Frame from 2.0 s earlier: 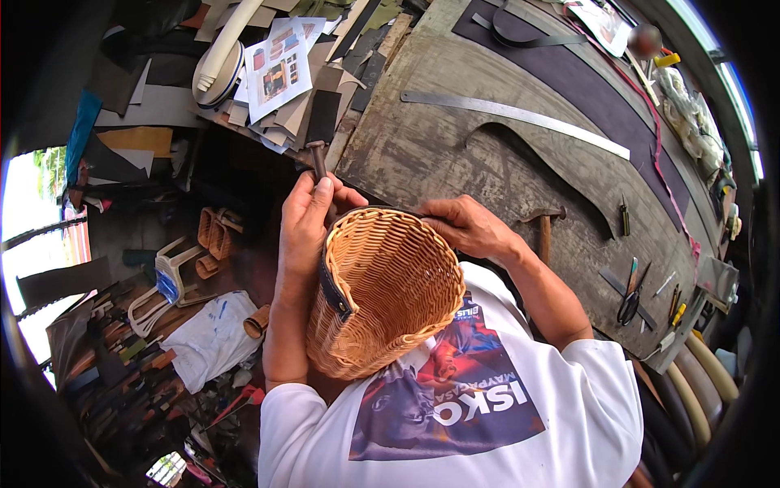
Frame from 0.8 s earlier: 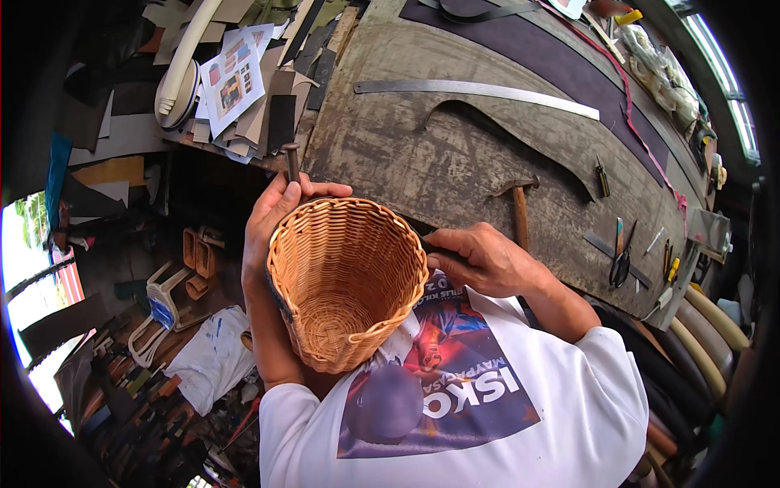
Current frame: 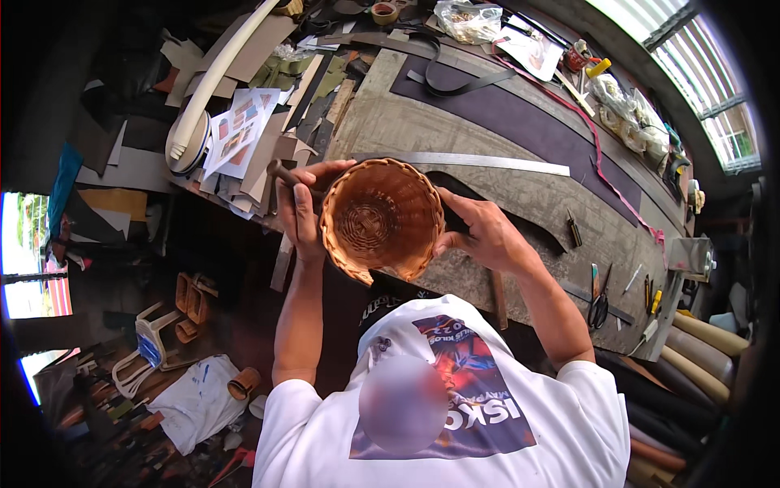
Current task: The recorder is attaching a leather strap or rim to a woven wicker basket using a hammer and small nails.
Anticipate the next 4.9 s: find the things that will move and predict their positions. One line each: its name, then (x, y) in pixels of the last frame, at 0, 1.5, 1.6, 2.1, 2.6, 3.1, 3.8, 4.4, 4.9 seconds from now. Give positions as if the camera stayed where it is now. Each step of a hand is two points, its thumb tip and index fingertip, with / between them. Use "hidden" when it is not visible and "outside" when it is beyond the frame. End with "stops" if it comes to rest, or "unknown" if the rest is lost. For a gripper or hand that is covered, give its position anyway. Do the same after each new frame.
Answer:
woven wicker basket: (381, 220) (368, 239) (367, 241) (374, 244) (375, 243) (374, 244) (362, 245) (330, 224) (320, 224)
black leather rim strap: (448, 213) (418, 217) (419, 220) (425, 248) (421, 255) (418, 271) (404, 276) (347, 257) (308, 199)
metal hole punch: (288, 177) (361, 161) stops
left hand: (298, 185)/(313, 178) (393, 193)/(409, 176) (399, 209)/(419, 197) (404, 218)/(422, 209) (404, 219)/(421, 211) (403, 219)/(421, 213) (397, 205)/(419, 164) (344, 268)/(338, 257) (299, 208)/(298, 196)
right hand: (434, 249)/(432, 188) (422, 229)/(426, 222) (421, 230)/(425, 224) (428, 272)/(430, 256) (422, 276)/(426, 258) (433, 278)/(424, 263) (421, 259)/(412, 256) (358, 265)/(354, 248) (319, 195)/(306, 187)

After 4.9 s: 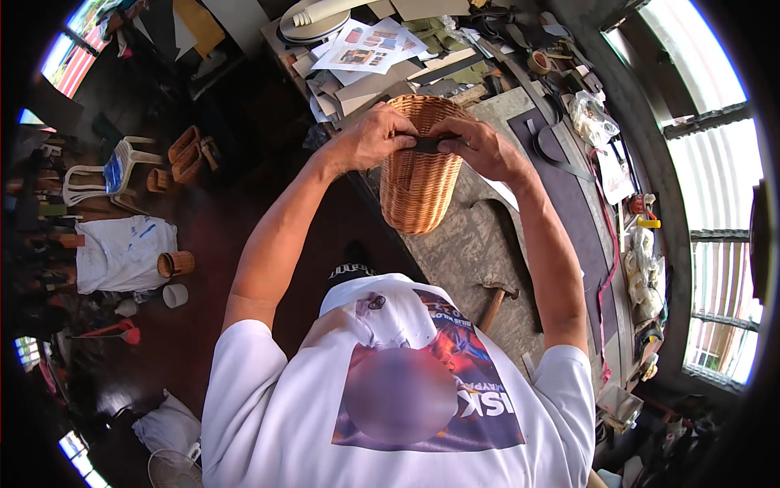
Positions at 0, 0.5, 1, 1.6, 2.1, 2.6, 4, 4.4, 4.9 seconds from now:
woven wicker basket: (419, 171) (422, 160) (419, 155) (422, 155) (406, 196) (432, 226) (447, 217) (451, 208) (447, 234)
black leather rim strap: (427, 144) (427, 120) (431, 108) (434, 114) (370, 137) (391, 180) (422, 180) (429, 180) (419, 190)
yellow and black screwdriver: (563, 318) (563, 318) (563, 318) (563, 318) (563, 318) (567, 303) (445, 219) (447, 207) (461, 213)
left hand: (415, 145)/(416, 135) (424, 119)/(424, 115) (421, 109)/(422, 108) (404, 116)/(399, 118) (354, 155)/(355, 165) (384, 201)/(381, 210) (401, 203)/(403, 206) (406, 202)/(406, 205) (414, 205)/(417, 204)
right hand: (442, 149)/(435, 134) (440, 122)/(438, 114) (443, 109)/(435, 95) (504, 143)/(506, 128) (542, 322)/(544, 321) (556, 303)/(561, 300) (418, 228)/(420, 213) (428, 218)/(428, 210) (459, 215)/(454, 213)

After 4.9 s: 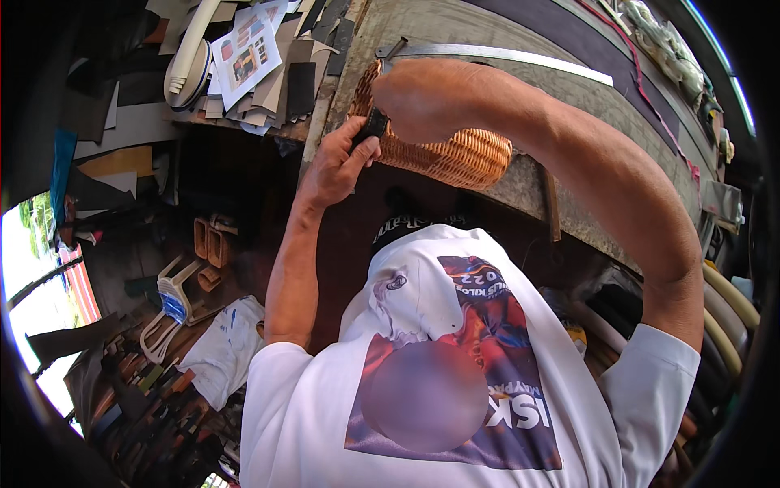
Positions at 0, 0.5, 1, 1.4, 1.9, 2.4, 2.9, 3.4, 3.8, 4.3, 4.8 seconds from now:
woven wicker basket: (436, 142) (410, 111) (435, 119) (432, 99) (455, 102) (460, 120) (459, 129) (466, 135) (480, 138) stops
black leather rim strap: (373, 124) (405, 92) (368, 76) (439, 55) (494, 118) (507, 143) (507, 160) (512, 167) (522, 173) stops
yellow and black screwdriver: (395, 130) (412, 127) (470, 136) (515, 147) (566, 162) (583, 188) (561, 218) (573, 240) (583, 234) (589, 240) (583, 230)
left hand: (380, 141)/(384, 137) (401, 125)/(396, 125) (381, 77)/(384, 85) (421, 91)/(412, 89) (477, 161)/(469, 155) (490, 182)/(485, 173) (488, 190)/(482, 185) (497, 192)/(490, 191) (508, 194)/(501, 193) stops
right hand: (420, 120)/(418, 120) (435, 141)/(438, 136) (399, 66)/(396, 60) (453, 109)/(453, 104) (507, 186)/(505, 151) (529, 190)/(507, 189) (517, 232)/(509, 186) (529, 204)/(509, 198) (532, 225)/(529, 190) (542, 202)/(521, 202) (532, 222)/(528, 188)

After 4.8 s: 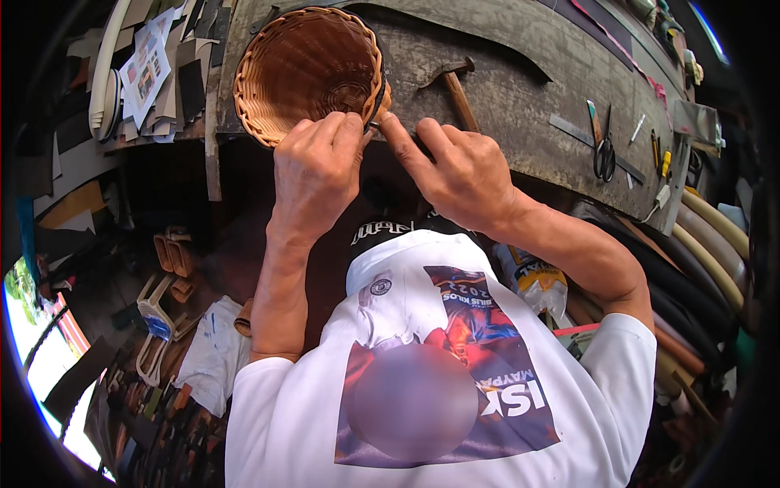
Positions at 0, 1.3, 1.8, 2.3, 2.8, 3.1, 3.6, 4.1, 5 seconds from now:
woven wicker basket: (311, 79) (306, 77) (294, 79) (304, 60) (353, 22) (367, 33) (361, 49) (360, 51) outside
black leather rim strap: (379, 98) (374, 113) (365, 95) (364, 57) (412, 28) (400, 30) (364, 53) (362, 57) (452, 38)
yellow and black screwdriver: (420, 146) (413, 149) (397, 135) (432, 77) (467, 76) (458, 105) (453, 136) (453, 134) (516, 68)
left hand: (367, 135)/(357, 131) (359, 135)/(355, 131) (352, 128)/(345, 133) (374, 82)/(361, 91) (410, 68)/(396, 68) (411, 88)/(394, 78) (399, 123)/(386, 107) (401, 128)/(385, 105) (408, 21)/(401, 3)
right hand: (418, 159)/(394, 118) (398, 131)/(384, 146) (381, 135)/(379, 136) (492, 101)/(482, 98) (519, 133)/(526, 108) (588, 72)/(590, 69) outside outside outside

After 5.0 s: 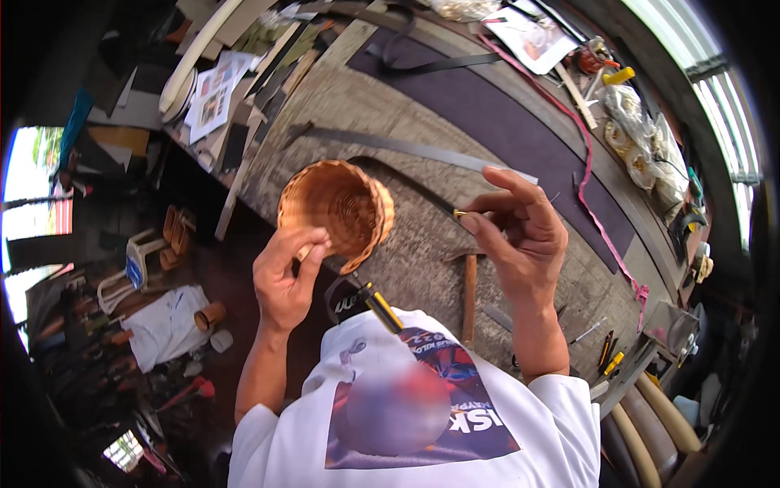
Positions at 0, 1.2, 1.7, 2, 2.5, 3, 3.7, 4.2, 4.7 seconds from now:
left hand: (323, 251)/(323, 236) (350, 269)/(347, 265) (343, 270)/(342, 268) (345, 267)/(341, 264) (349, 263)/(347, 259) (349, 263)/(347, 262) (352, 263)/(348, 262) (353, 281)/(348, 263) (349, 289)/(351, 263)
right hand: (472, 218)/(491, 168) (370, 308)/(377, 287) (365, 299)/(357, 303) (368, 304)/(371, 294) (361, 301)/(353, 299) (364, 304)/(358, 298) (366, 303)/(362, 299) (365, 303)/(362, 298) (366, 303)/(371, 295)

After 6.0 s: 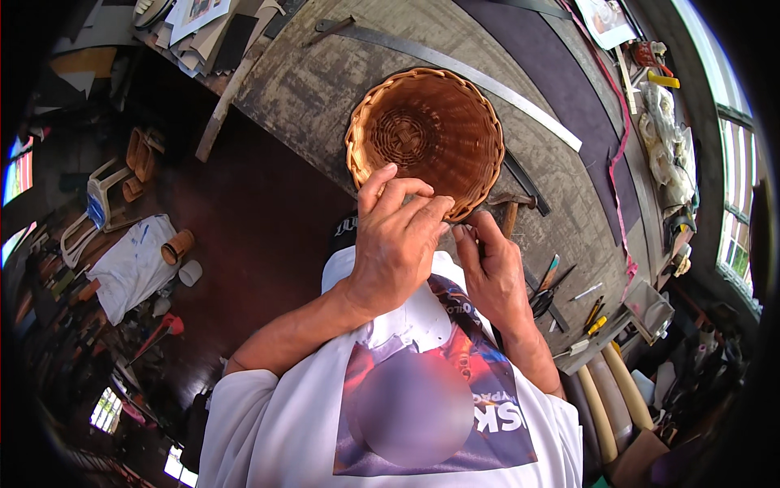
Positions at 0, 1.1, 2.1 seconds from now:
right hand: (460, 234)/(463, 224) (476, 210)/(475, 174) (460, 212)/(449, 176)

